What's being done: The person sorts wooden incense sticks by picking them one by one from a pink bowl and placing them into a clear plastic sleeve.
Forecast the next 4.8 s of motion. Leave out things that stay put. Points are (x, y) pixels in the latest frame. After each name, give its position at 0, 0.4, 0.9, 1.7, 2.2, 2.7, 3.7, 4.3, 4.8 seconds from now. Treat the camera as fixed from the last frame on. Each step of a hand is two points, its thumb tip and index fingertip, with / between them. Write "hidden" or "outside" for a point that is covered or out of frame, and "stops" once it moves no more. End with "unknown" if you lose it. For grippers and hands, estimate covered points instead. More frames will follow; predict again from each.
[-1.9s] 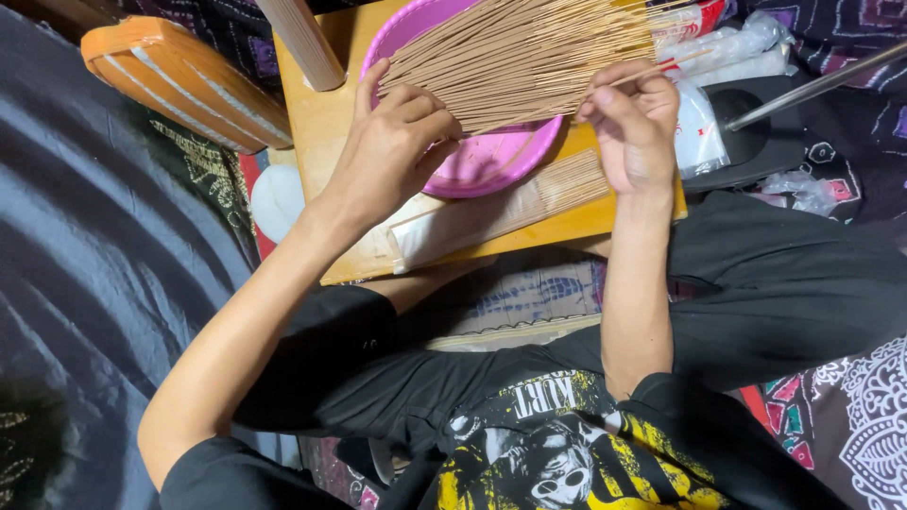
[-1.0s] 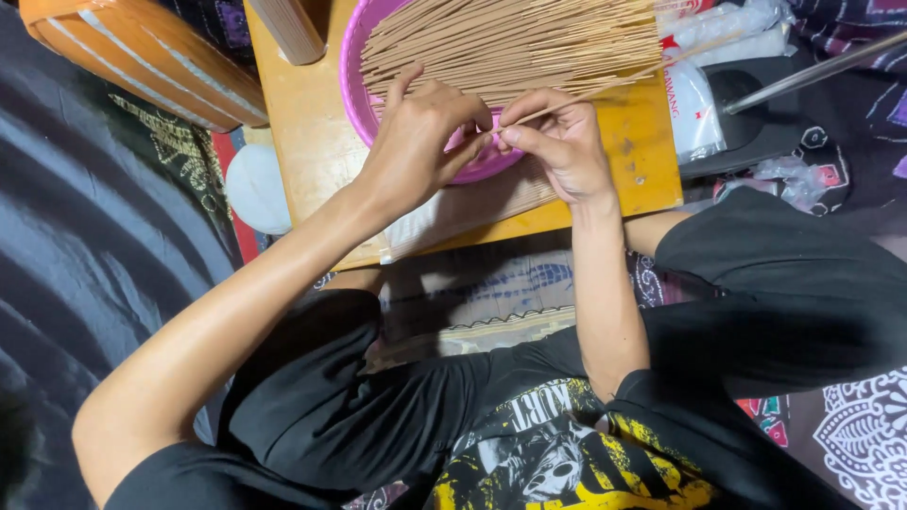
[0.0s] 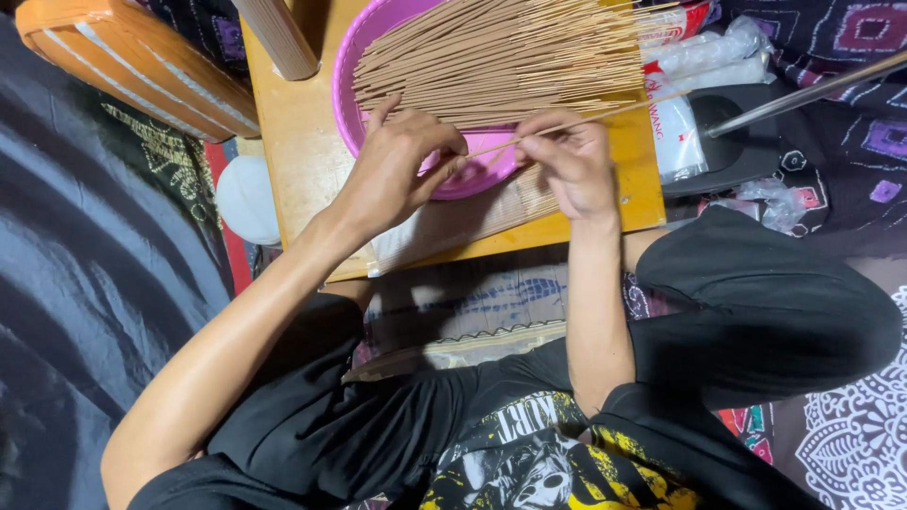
thin wooden incense stick: (574, 123) (545, 127) (551, 126) (564, 120) (555, 103) (536, 155) (529, 166) (492, 113) (492, 110)
left hand: (463, 165)/(457, 160) (439, 162)/(432, 159) (452, 177)/(450, 172) (478, 182)/(476, 176) (490, 189)/(490, 180) (506, 222)/(510, 210) (498, 237)/(506, 235) (498, 145)/(504, 135) (498, 134)/(505, 123)
right hand: (526, 149)/(529, 128) (633, 114)/(639, 103) (523, 136)/(521, 126) (550, 127)/(549, 117) (519, 155)/(516, 138) (582, 60)/(579, 56) (586, 50)/(583, 50) (528, 172)/(507, 182) (506, 205)/(501, 201)

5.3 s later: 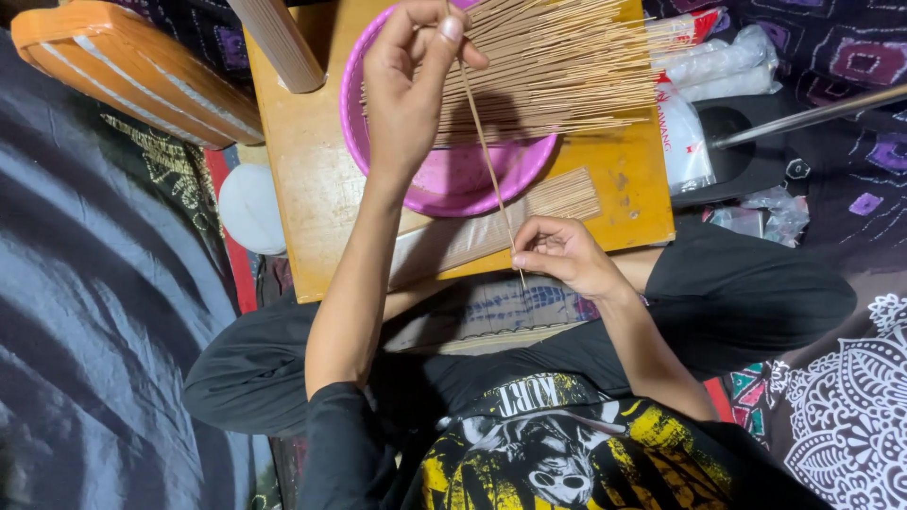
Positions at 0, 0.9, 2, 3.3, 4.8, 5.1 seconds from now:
thin wooden incense stick: (483, 147) (531, 110) (522, 145) (532, 185) (695, 196) (690, 202)
left hand: (454, 28)/(464, 20) (550, 165)/(543, 158) (485, 128)/(486, 127) (534, 192)/(530, 181) (501, 251)/(496, 222) (493, 254)/(492, 221)
right hand: (518, 266)/(517, 254) (547, 212)/(548, 202) (597, 188)/(592, 179) (553, 185)/(545, 182) (782, 214)/(774, 197) (770, 218)/(759, 202)

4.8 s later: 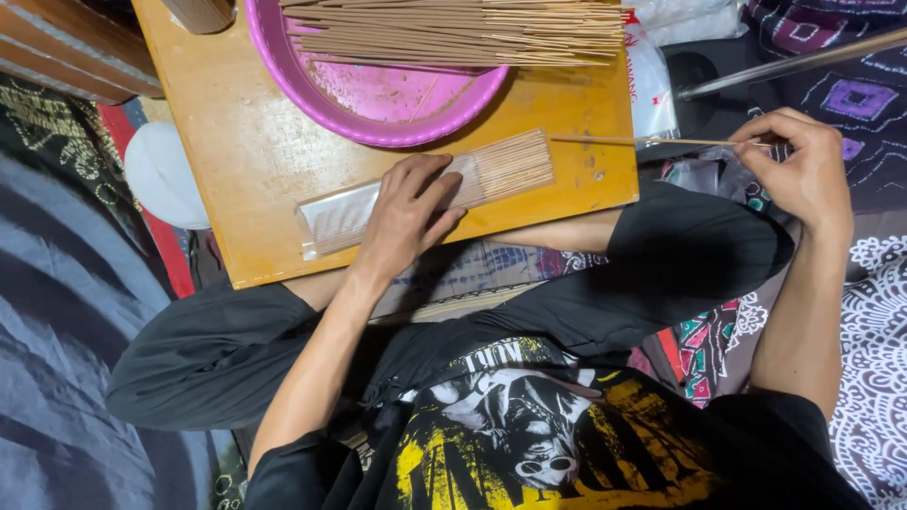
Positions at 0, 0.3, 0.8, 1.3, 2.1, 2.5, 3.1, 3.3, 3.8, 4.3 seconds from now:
thin wooden incense stick: (660, 142) (656, 148) (655, 146) (633, 148) (574, 140) (534, 134) (505, 143) (497, 147) (484, 155) (509, 150)
right hand: (745, 155)/(738, 138) (733, 160)/(723, 144) (731, 159)/(721, 143) (700, 157)/(693, 144) (620, 140)/(614, 132) (563, 130)/(557, 126) (608, 130)/(601, 129) (596, 127)/(589, 127) (566, 143)/(561, 144) (608, 144)/(604, 134)

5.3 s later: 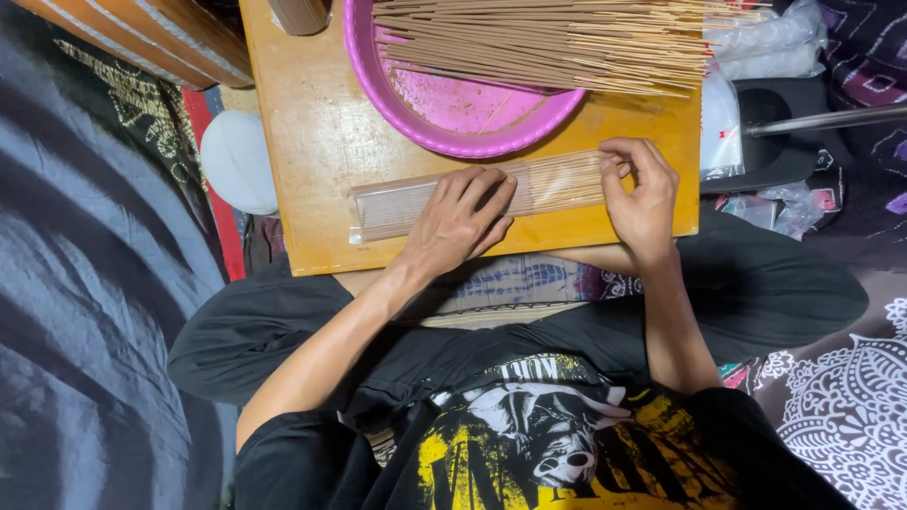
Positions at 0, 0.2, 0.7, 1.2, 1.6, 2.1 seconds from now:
left hand: (511, 213)/(512, 184) (503, 212)/(504, 177) (495, 244)/(477, 181) (481, 216)/(476, 151) (459, 86)/(457, 72) (447, 17)/(443, 17)
right hand: (607, 163)/(601, 148) (584, 165)/(576, 154) (497, 217)/(489, 184) (452, 116)/(445, 107) outside (489, 57)/(480, 41)

